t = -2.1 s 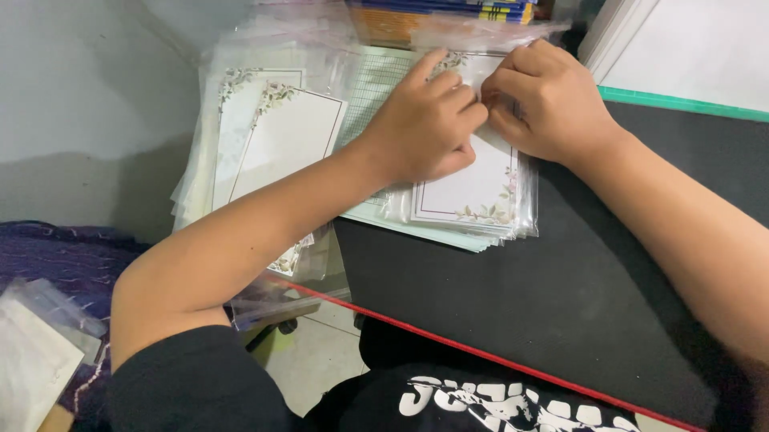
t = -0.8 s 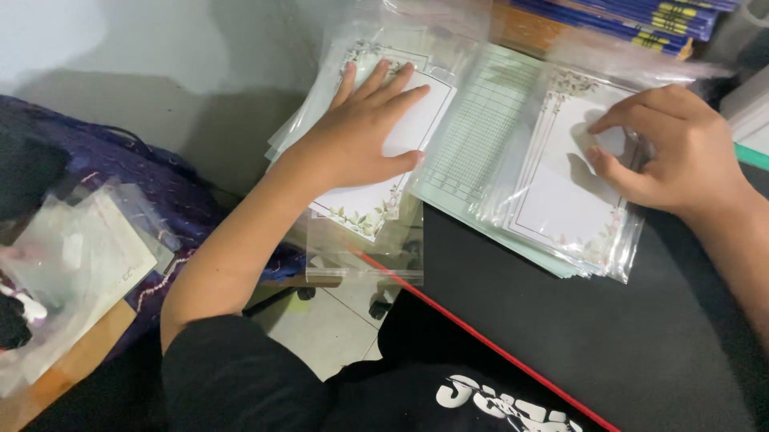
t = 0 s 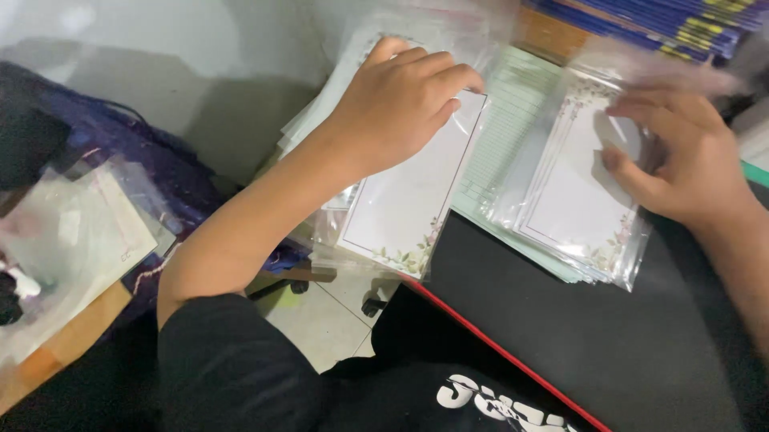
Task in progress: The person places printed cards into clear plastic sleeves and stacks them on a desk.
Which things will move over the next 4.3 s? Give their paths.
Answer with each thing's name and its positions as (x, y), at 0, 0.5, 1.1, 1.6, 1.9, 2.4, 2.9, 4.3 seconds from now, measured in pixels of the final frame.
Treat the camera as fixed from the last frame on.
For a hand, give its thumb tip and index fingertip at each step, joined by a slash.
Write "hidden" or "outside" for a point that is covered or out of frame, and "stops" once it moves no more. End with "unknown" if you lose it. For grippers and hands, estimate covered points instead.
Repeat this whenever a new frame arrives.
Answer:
floral card in clear sleeve: (416, 175) (558, 189) (580, 207) (587, 210) (599, 202) (610, 181) (611, 183) (628, 188)
left hand: (450, 97)/(471, 92) (626, 134)/(646, 126) (650, 137)/(673, 109) (588, 116)/(595, 101) (582, 91)/(584, 87) (609, 81)/(596, 40) (576, 109)/(584, 79) (576, 128)/(505, 132)
right hand: (608, 148)/(613, 112) (628, 134)/(648, 142) (700, 99)/(716, 75) (731, 89)/(725, 84) outside/(744, 78) (621, 166)/(628, 150) (670, 138)/(692, 155) (655, 187)/(652, 157)

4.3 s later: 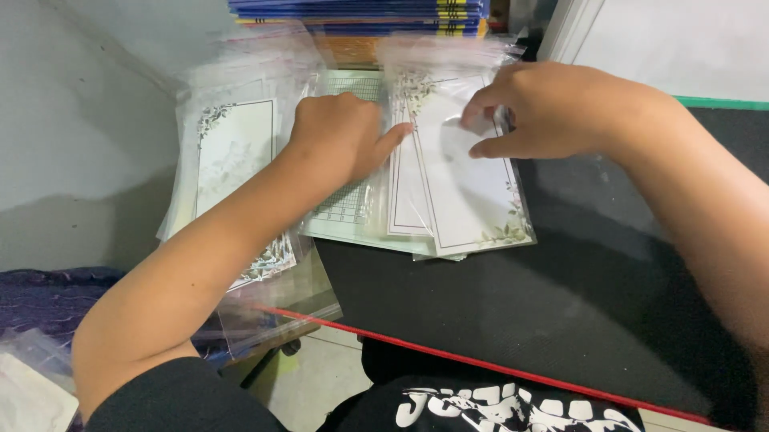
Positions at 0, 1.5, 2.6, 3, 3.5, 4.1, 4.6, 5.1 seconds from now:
floral card in clear sleeve: (465, 163) (457, 173) (432, 163) (433, 161) (429, 169) (424, 181) (430, 165) (437, 155)
left hand: (408, 125)/(354, 153) (422, 159)/(383, 98) (396, 141)/(390, 88) (390, 97)/(385, 98) (398, 110)/(392, 96) (397, 112)/(399, 88) (378, 43)/outside (369, 51)/(370, 43)
right hand: (477, 156)/(471, 128) (491, 151)/(478, 141) (466, 86)/(475, 52) (470, 75)/(485, 80) (455, 117)/(463, 82) (457, 77)/(473, 47) (466, 56)/(485, 52) (477, 41)/(491, 41)

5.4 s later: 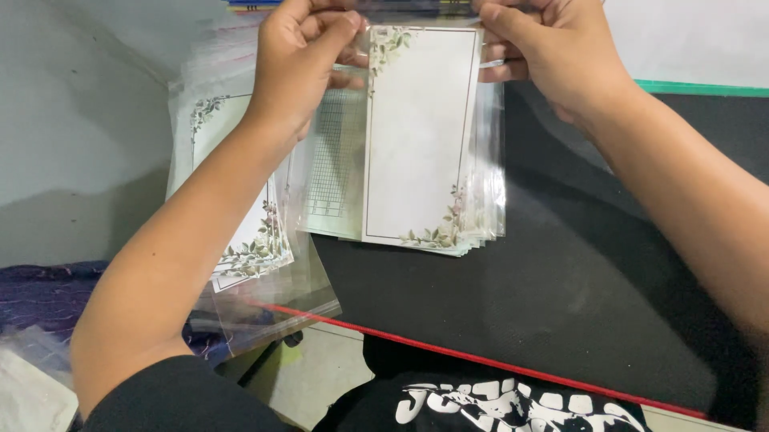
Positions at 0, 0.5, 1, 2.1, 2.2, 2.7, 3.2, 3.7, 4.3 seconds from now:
floral card in clear sleeve: (419, 137) (430, 159) (437, 148) stops
left hand: (354, 21)/(357, 9) (379, 65)/(366, 61) (448, 178)/(434, 110) (421, 149)/(392, 128) (420, 149)/(393, 128) (426, 144)/(409, 124) (364, 133)/(359, 133) (425, 247)/(388, 135) (408, 239)/(416, 160)
right hand: (486, 12)/(482, 18) (474, 44)/(484, 42) (491, 49)/(490, 38) (497, 93)/(493, 89) (496, 94)/(494, 91) (496, 90)/(488, 89) (506, 74)/(518, 85) (501, 113)/(515, 147) (490, 114)/(506, 152)

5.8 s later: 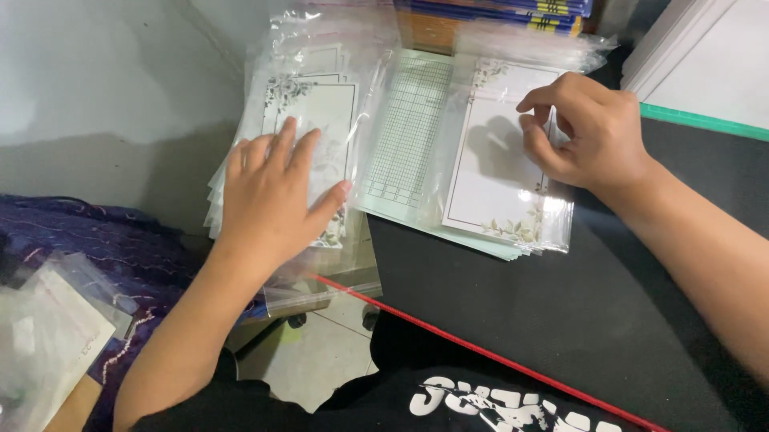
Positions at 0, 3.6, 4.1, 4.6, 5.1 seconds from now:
leaf-print card in clear sleeve: (306, 160) (608, 166) (513, 153) (507, 149) (510, 143)
left hand: (345, 185)/(314, 131) (458, 22)/(499, 22) unknown
right hand: (537, 114)/(528, 111) (647, 50)/(602, 52) (574, 133)/(554, 78) (559, 139)/(545, 84) (553, 136)/(541, 93)

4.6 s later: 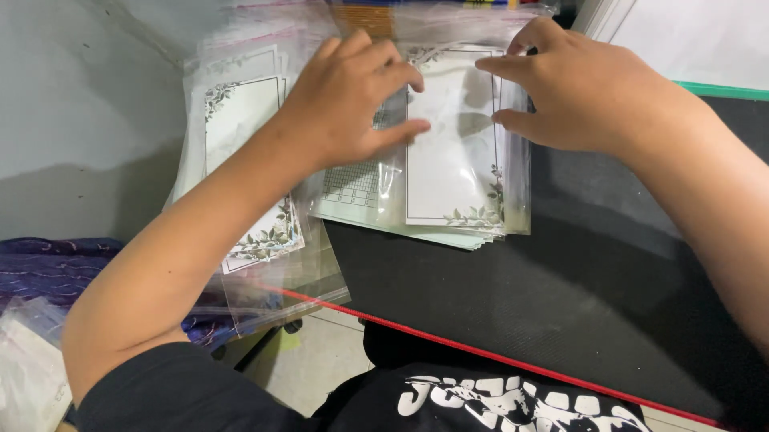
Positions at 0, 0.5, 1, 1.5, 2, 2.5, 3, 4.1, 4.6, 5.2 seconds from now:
leaf-print card in clear sleeve: (244, 150) (244, 150) (244, 150) (244, 150) (244, 150) (244, 150) (244, 150) (244, 150) (243, 175) (168, 129)
left hand: (424, 130)/(411, 89) (441, 160)/(424, 89) (457, 210)/(459, 127) (460, 230)/(467, 129) (462, 225)/(480, 171) (463, 227)/(481, 172) (460, 234)/(482, 175) (263, 189)/(266, 148) (256, 268)/(248, 221) (105, 208)/(113, 197)
right hand: (504, 121)/(485, 65) (498, 119)/(483, 75) (475, 137)/(487, 72) (476, 137)/(487, 67) (484, 122)/(497, 72) (447, 123)/(422, 76) (436, 144)/(414, 77) (477, 97)/(447, 33) (450, 114)/(434, 66) (469, 92)/(447, 64)

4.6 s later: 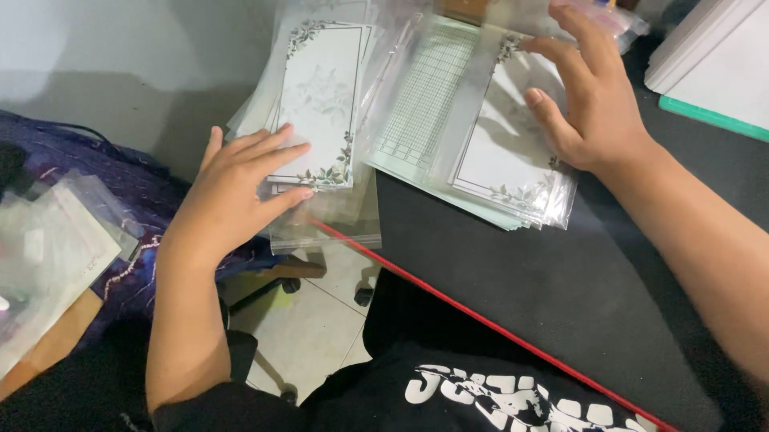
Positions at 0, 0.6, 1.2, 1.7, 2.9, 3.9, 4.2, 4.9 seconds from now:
leaf-print card in clear sleeve: (318, 106) (285, 31) (509, 156) (518, 123) (531, 122) stops
left hand: (307, 193)/(310, 150) (220, 81)/(225, 76) (482, 213)/(484, 213) (487, 170)/(486, 176) (496, 173)/(505, 181) (447, 184)/(468, 135) (361, 167)/(318, 89) (341, 153)/(331, 109)
right hand: (533, 90)/(528, 44) (557, 73)/(539, 47) (585, 53)/(580, 29) (588, 56)/(585, 33) (599, 48)/(572, 52) (541, 92)/(545, 97) (553, 83)/(553, 94) (558, 85)/(547, 97)

